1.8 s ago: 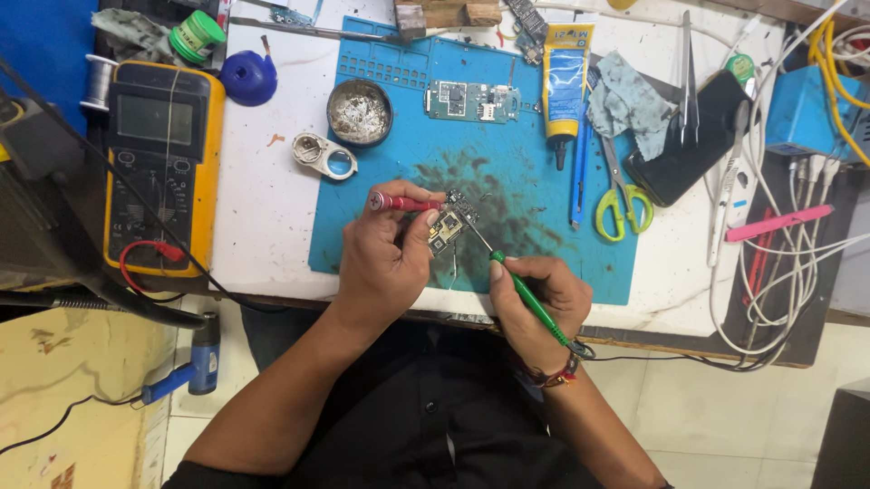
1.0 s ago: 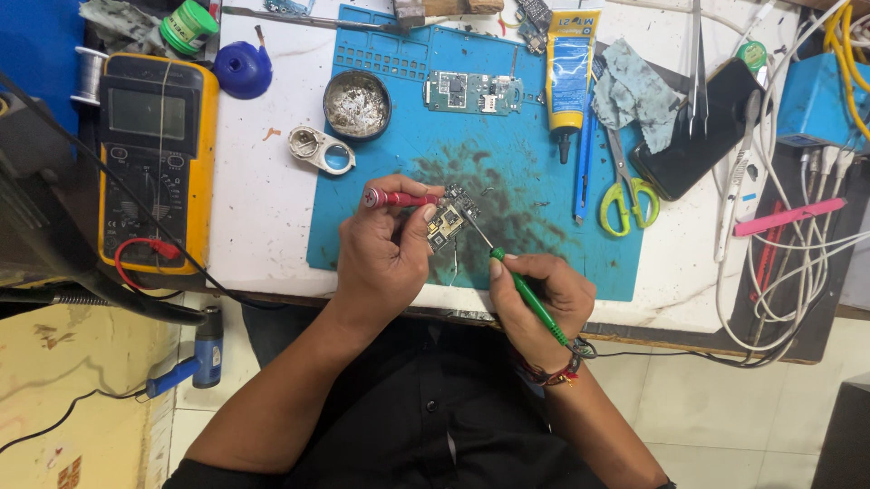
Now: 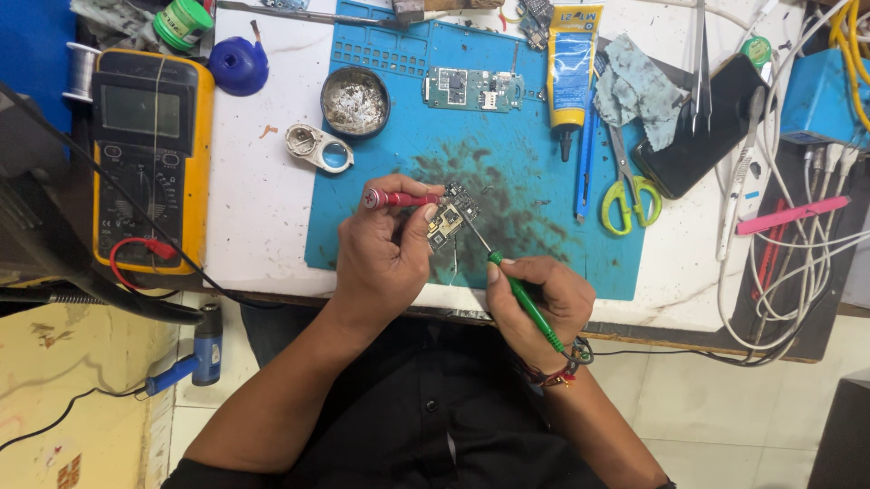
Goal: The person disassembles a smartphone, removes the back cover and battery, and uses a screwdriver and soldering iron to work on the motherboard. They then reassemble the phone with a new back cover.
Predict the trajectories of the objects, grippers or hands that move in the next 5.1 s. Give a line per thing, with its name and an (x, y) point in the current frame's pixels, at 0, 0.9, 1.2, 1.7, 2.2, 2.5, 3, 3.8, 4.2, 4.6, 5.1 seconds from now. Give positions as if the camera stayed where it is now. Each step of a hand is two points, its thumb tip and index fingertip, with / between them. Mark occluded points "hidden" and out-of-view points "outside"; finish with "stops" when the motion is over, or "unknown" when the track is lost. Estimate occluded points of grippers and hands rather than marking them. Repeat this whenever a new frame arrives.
right hand: (481, 236)/(496, 235) (498, 265)/(511, 264) (497, 264)/(512, 265) (495, 265)/(508, 265) (495, 263)/(508, 262) (494, 261)/(507, 261) (492, 260)/(506, 262) (492, 259)/(505, 261) stops

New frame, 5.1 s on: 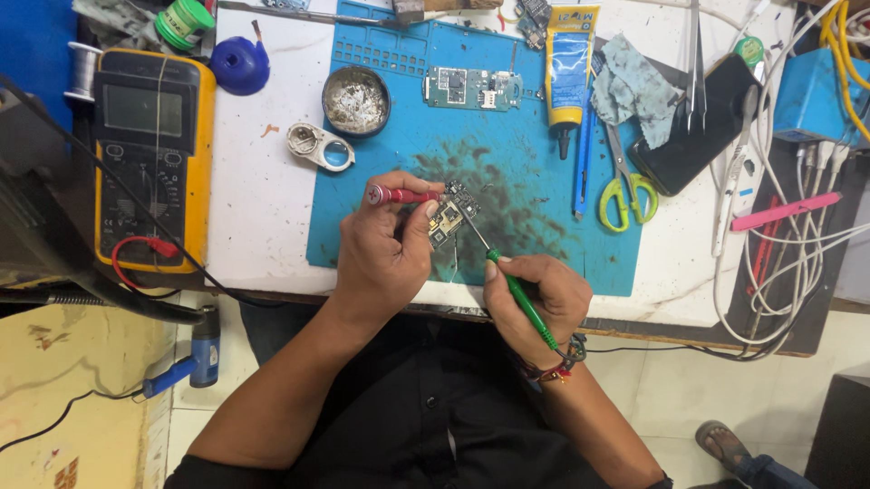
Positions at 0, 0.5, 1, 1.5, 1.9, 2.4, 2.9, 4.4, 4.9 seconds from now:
red precision screwdriver: (406, 196) (407, 198) (406, 197) (405, 199) (395, 197) (334, 202) (381, 196) (424, 203) (425, 203)
green soldering iron: (508, 277) (507, 278) (507, 278) (505, 280) (540, 284) (489, 213) (505, 205) (531, 279) (532, 278)
small phone motherboard: (450, 215) (450, 215) (450, 215) (450, 215) (450, 215) (440, 213) (455, 195) (462, 189) (462, 189)
left hand: (430, 203)/(422, 185) (430, 204)/(423, 186) (430, 202)/(423, 186) (429, 203)/(423, 186) (420, 204)/(413, 185) (361, 200)/(341, 189) (417, 203)/(398, 183) (454, 207)/(438, 193) (453, 206)/(438, 193)
right hand: (486, 254)/(499, 254) (488, 257)/(501, 258) (488, 261)/(501, 261) (489, 261)/(502, 262) (504, 255)/(505, 237) (450, 232)/(463, 182) (462, 225)/(489, 177) (514, 264)/(529, 260) (512, 264)/(527, 261)

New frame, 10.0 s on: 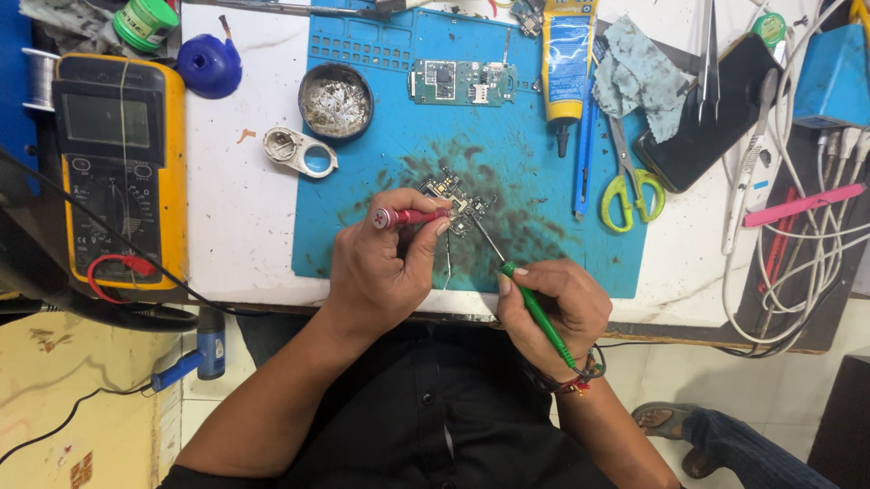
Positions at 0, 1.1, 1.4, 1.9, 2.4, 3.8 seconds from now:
green soldering iron: (525, 292) (524, 291) (522, 293) (524, 293) (524, 293) outside
left hand: (443, 218)/(425, 205) (443, 220)/(427, 205) (442, 221)/(426, 206) (442, 220)/(426, 205) (442, 219)/(427, 204) (451, 234)/(439, 217)
right hand: (506, 276)/(519, 276) (506, 276)/(519, 275) (507, 276)/(522, 275) (509, 277)/(523, 277) (511, 278)/(525, 277) outside

